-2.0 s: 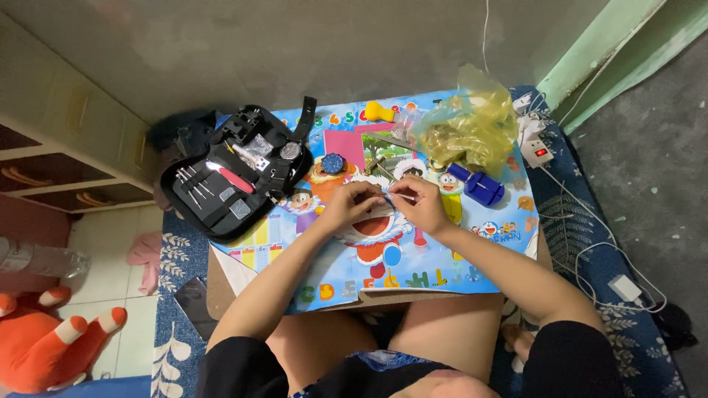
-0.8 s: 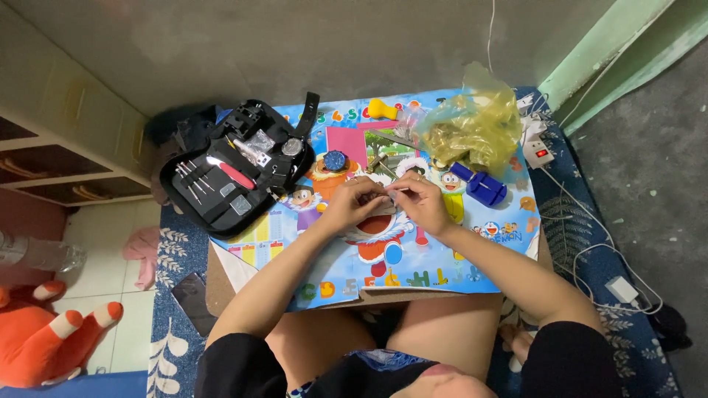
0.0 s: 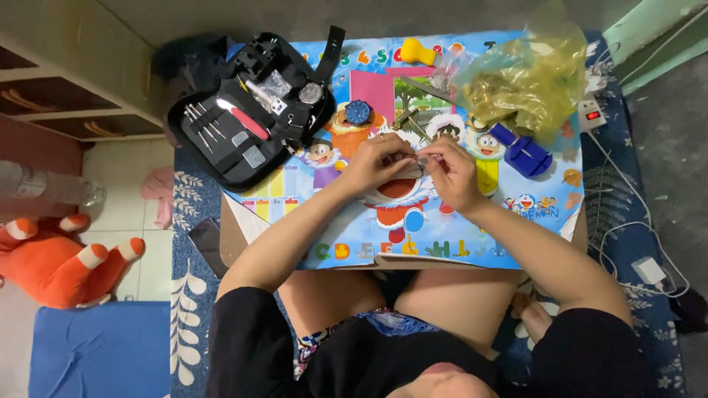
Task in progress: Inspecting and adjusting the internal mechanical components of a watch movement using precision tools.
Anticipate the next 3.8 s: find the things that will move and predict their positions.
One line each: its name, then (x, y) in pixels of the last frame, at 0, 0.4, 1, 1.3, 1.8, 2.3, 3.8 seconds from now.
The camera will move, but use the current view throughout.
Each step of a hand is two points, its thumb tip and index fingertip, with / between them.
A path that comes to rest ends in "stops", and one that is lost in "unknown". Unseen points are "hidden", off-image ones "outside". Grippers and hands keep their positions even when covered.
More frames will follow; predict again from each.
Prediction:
left hand: (411, 161)/(412, 157) (412, 162)/(412, 158) (410, 161)/(407, 159) (410, 162)/(404, 161) (408, 161)/(407, 157) (409, 159)/(410, 157) (422, 153)/(421, 151)
right hand: (426, 153)/(418, 153) (423, 153)/(417, 157) (414, 154)/(412, 157) (415, 150)/(418, 159) (417, 150)/(423, 161) (417, 153)/(418, 159) (453, 130)/(433, 135)

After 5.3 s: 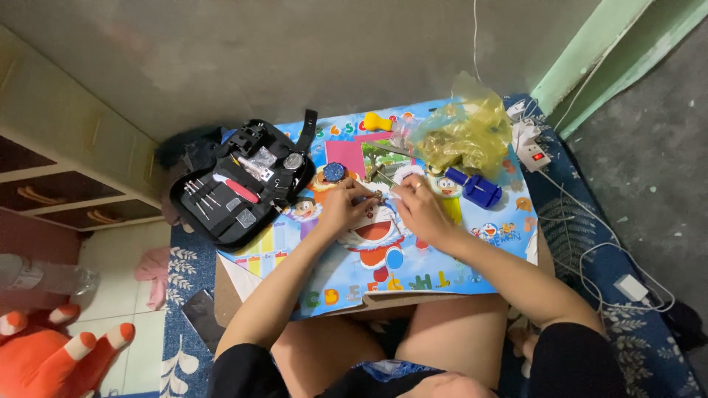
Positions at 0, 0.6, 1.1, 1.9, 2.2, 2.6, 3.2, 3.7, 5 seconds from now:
metal tweezers: (386, 178) (386, 178) (386, 178) (386, 178) (386, 178) (386, 178) (399, 177) (392, 211) (392, 212)
right hand: (396, 199)/(391, 197) (407, 201)/(407, 192) (355, 247)/(350, 243) (354, 250)/(356, 250) (391, 217)/(391, 214) (413, 196)/(415, 190) (415, 195)/(413, 190) (406, 214)/(401, 209) (407, 216)/(406, 212)

